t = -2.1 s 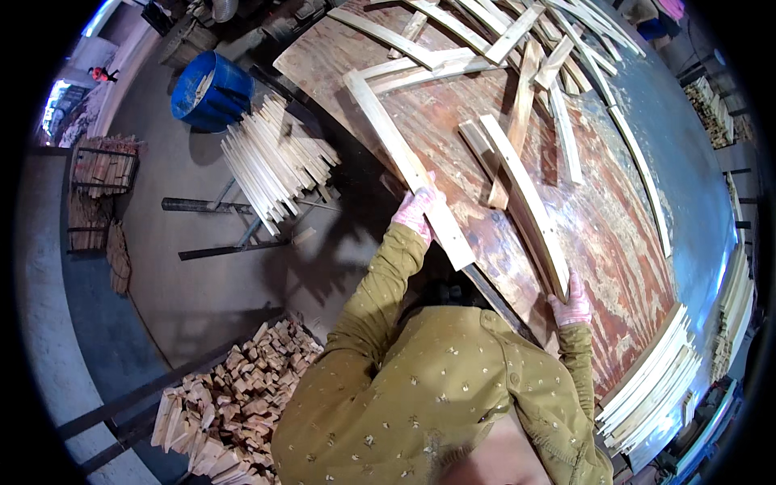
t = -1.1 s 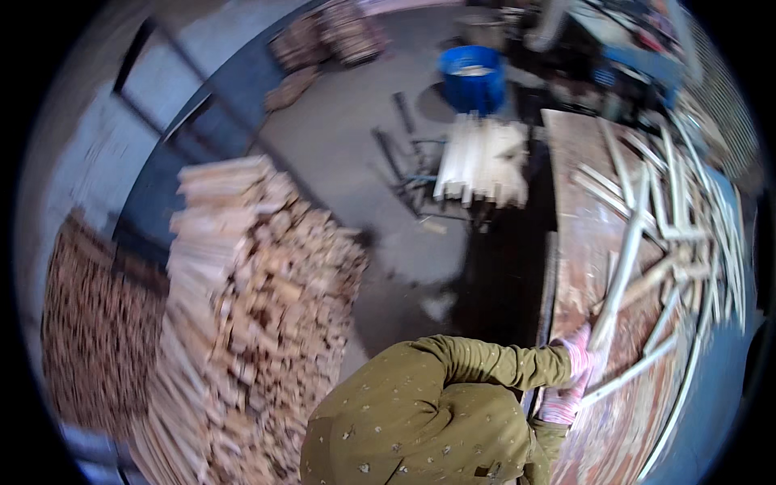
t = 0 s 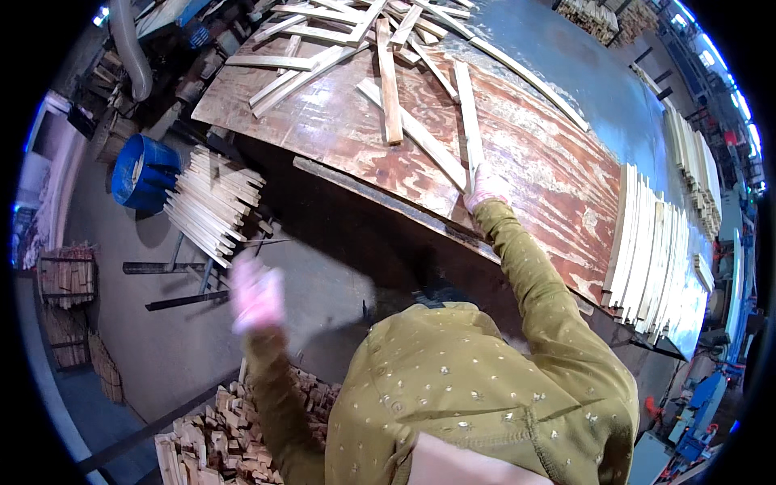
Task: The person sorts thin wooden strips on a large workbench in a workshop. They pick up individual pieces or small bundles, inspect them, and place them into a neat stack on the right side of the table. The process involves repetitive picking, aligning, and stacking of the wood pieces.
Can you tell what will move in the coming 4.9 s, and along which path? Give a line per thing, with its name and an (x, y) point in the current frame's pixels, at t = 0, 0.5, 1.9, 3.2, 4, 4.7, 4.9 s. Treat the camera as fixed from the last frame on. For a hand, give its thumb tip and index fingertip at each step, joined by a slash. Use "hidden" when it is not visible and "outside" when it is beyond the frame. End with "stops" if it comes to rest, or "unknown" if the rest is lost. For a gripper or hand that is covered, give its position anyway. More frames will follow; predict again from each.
pale curved wooden strip: (468, 121) (499, 173) (465, 150) (448, 80) hidden hidden (455, 63)
pale flat wooden strip: (412, 131) (390, 130) outside hidden hidden hidden hidden
bundle of pale wooden strips: hidden hidden hidden (372, 27) (471, 101) (473, 61) (384, 59)
pale pinkish wooden strip: hidden hidden hidden (309, 14) (318, 20) outside (341, 33)
left hand: (272, 272)/(243, 252) (437, 217)/(403, 179) outside (373, 64)/(376, 65) (334, 28)/(343, 21) (263, 9)/(267, 0) (325, 60)/(324, 51)
right hand: (468, 195)/(484, 169) (518, 216)/(493, 217) (413, 175)/(408, 173) (446, 112)/(466, 106) (442, 124)/(459, 126) (428, 80)/(447, 82) (359, 80)/(375, 77)

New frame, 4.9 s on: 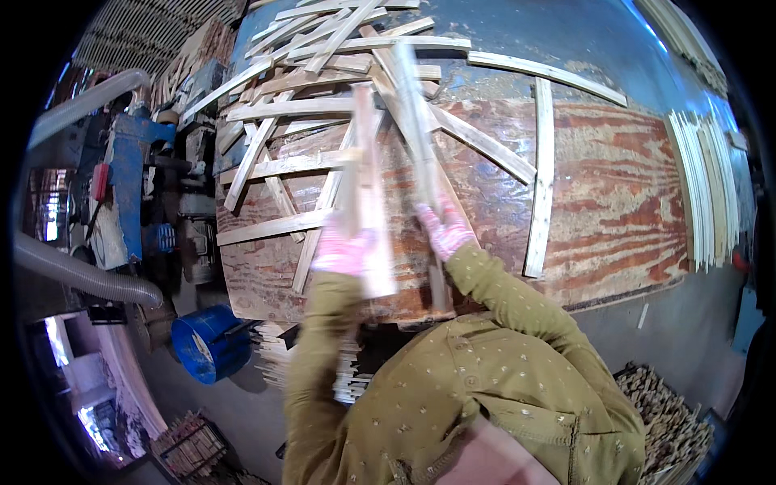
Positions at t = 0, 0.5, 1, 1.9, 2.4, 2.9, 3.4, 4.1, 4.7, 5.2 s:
brown wooden strip: (406, 133) (406, 133) (406, 133) (442, 199) (512, 223) (535, 216) (548, 211) hidden hidden hidden
bundle of pale wooden strips: (423, 164) (534, 179) (533, 212) (529, 201) (527, 207) (551, 199) (568, 193) (518, 234) (510, 208) (491, 192)
pale pinkish wooden strip: (370, 188) (494, 161) hidden hidden hidden hidden hidden hidden hidden hidden
pale broad wooden strip: (348, 200) (380, 243) (366, 230) stops
pale narrow wooden strip: (343, 218) (343, 218) (343, 218) (343, 218) (343, 218) (351, 207) (340, 193) (512, 198) hidden hidden
left hand: (373, 230)/(353, 207) (385, 160)/(357, 151) (509, 220)/(514, 208) (439, 219)/(430, 208) (443, 229)/(428, 233) (351, 269)/(329, 260) (338, 271)/(325, 263) (508, 252)/(514, 255) (490, 269)/(473, 261) (494, 278)/(456, 242)
right hand: (418, 213)/(428, 192) (522, 244)/(511, 209) (521, 244)/(526, 215) (521, 232)/(522, 201) (522, 240)/(515, 217) (542, 231)/(537, 211) (550, 233)/(546, 206) (528, 229)/(503, 225) (503, 237)/(520, 212) (504, 244)/(513, 233)

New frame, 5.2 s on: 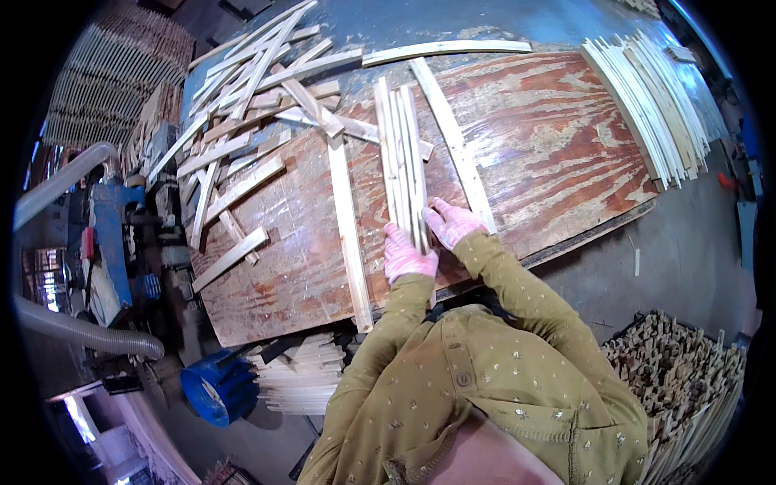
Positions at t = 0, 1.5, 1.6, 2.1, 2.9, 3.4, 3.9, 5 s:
pale curved wooden strip: (452, 139) (452, 139) (452, 139) (456, 123) (510, 147) (495, 140) (517, 144) (664, 109)
long pale wooden strip: (446, 47) (446, 47) (446, 47) (446, 47) (451, 56) (475, 139) (458, 140) (499, 144)
pale broad wooden strip: (348, 230) (348, 230) (343, 221) (339, 204) (332, 214) stops
left hand: (433, 252)/(385, 225) (391, 220)/(363, 207) (351, 237)/(325, 234) (376, 228)/(352, 209) (407, 81)/(401, 76) (472, 180)/(473, 178) (456, 224)/(443, 211) (540, 196)/(519, 182)
right hand: (425, 213)/(440, 203) (638, 470)/(642, 475) (651, 392)/(660, 389) (473, 201)/(494, 176) (506, 210)/(506, 201) (496, 198)/(499, 188) (516, 221)/(530, 209) (684, 158)/(689, 150)

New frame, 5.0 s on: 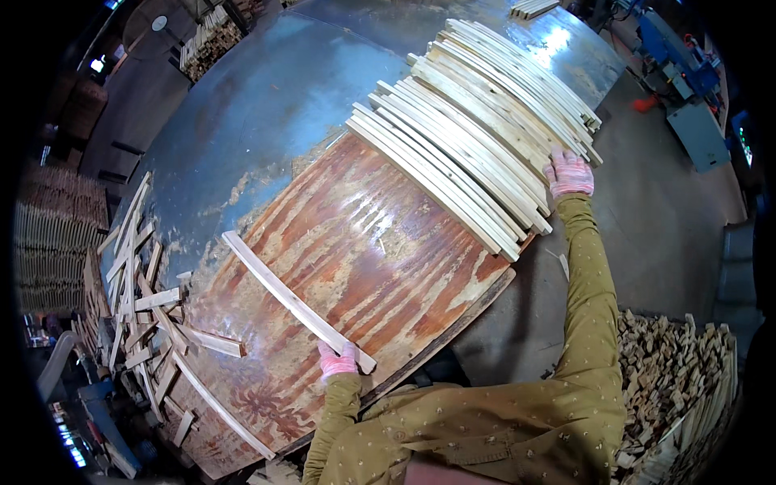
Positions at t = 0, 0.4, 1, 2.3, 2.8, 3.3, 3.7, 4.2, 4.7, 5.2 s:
long pale wooden strip: (297, 303) (333, 249) (308, 252) (274, 285) hidden hidden hidden hidden hidden hidden
bundle of thin wooden strips: hidden hidden hidden (242, 331) (228, 303) (251, 277) (246, 319) (242, 327) (217, 347) (243, 327)
reddish wooden strip: hidden hidden (160, 322) hidden (162, 284) (185, 256) hidden hidden hidden hidden
cream wooden strip: hidden hidden hidden (148, 268) (148, 268) (171, 253) hidden hidden hidden hidden
knotty cream wooden strip: hidden hidden hidden hidden hidden hidden (250, 298) (291, 289) (241, 323) (452, 143)
left hand: (347, 342)/(327, 334) (389, 316)/(376, 304) (236, 334)/(212, 342) (286, 367)/(272, 357) (168, 270)/(171, 266) (189, 246)/(189, 248) (265, 351)/(243, 333) (286, 356)/(241, 341) (247, 374)/(267, 343) (249, 341)/(208, 333)
right hand: (547, 169)/(554, 151) (448, 212)/(451, 181) (305, 306)/(297, 276) (253, 335)/(255, 295) (273, 350)/(263, 315) (288, 332)/(288, 299) (265, 338)/(276, 308) (307, 325)/(306, 300) (284, 372)/(252, 356) (460, 167)/(478, 153)

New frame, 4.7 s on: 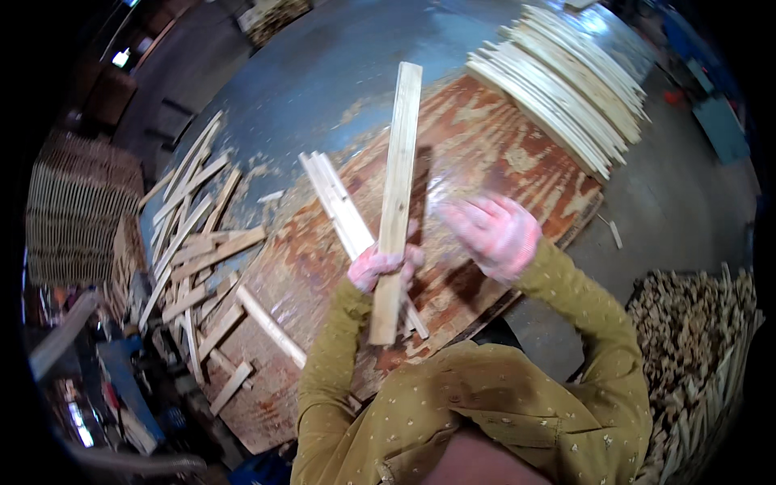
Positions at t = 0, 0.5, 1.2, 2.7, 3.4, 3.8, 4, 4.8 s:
pale broad wooden strip: (276, 332) (276, 332) (276, 332) (276, 332) (276, 332) (346, 285) (363, 290) (318, 321)
light tan wooden strip: (221, 331) (221, 331) (221, 331) (221, 331) (221, 331) (221, 331) (218, 333) (319, 338)
bundle of thin wooden strips: (354, 233) (363, 234) (368, 246) (518, 120) hidden hidden hidden hidden
knotty cream wooden strip: (396, 200) (558, 87) hidden hidden hidden hidden hidden hidden
left hand: (399, 256)/(414, 231) (366, 251)/(315, 242) (391, 264)/(370, 261) (526, 150)/(512, 143) (349, 322)/(327, 315) (321, 313)/(322, 304) (230, 322)/(221, 349) (213, 299)/(205, 317)
right hand: (465, 235)/(444, 205) (568, 102)/(574, 98) (580, 106)/(588, 87) (567, 189)/(572, 160) (408, 268)/(400, 247) (337, 313)/(340, 295) (356, 295)/(357, 281) (359, 331)/(338, 303)

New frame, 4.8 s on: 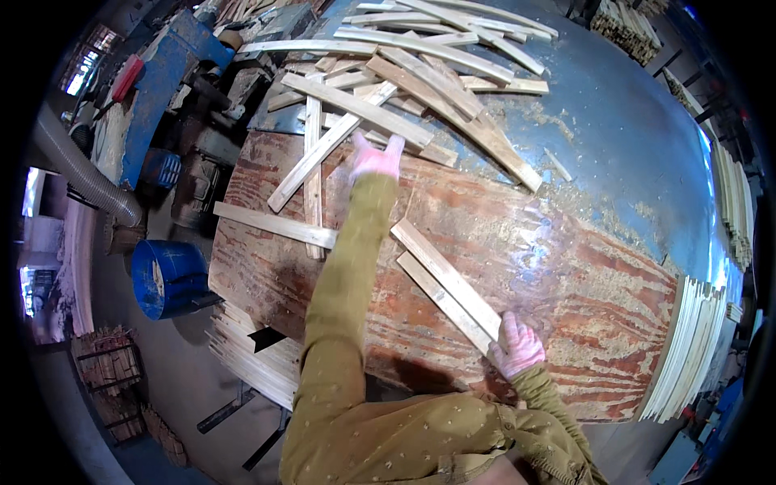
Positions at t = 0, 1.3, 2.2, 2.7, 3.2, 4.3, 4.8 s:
pale broad wooden strip: (451, 281) (477, 305) stops
light tan wooden strip: (443, 301) (459, 321) stops
pale curved wooden strip: (330, 143) (401, 183) (526, 345) (587, 398) (608, 358) hidden hidden
brown curved wooden strip: (467, 124) (467, 124) (504, 204) (510, 197) (544, 310) stops
left hand: (400, 141)/(353, 135) (403, 251)/(380, 246) (463, 276)/(436, 237) (484, 255)/(475, 258) (556, 355)/(559, 340) (284, 393)/(283, 396) (252, 400)/(247, 394)
right hand: (495, 347)/(512, 312) (517, 308)/(531, 288) (526, 365)/(527, 331) (577, 423)/(585, 393) (599, 383)/(603, 352) (349, 398)/(348, 383) (377, 349)/(393, 321)

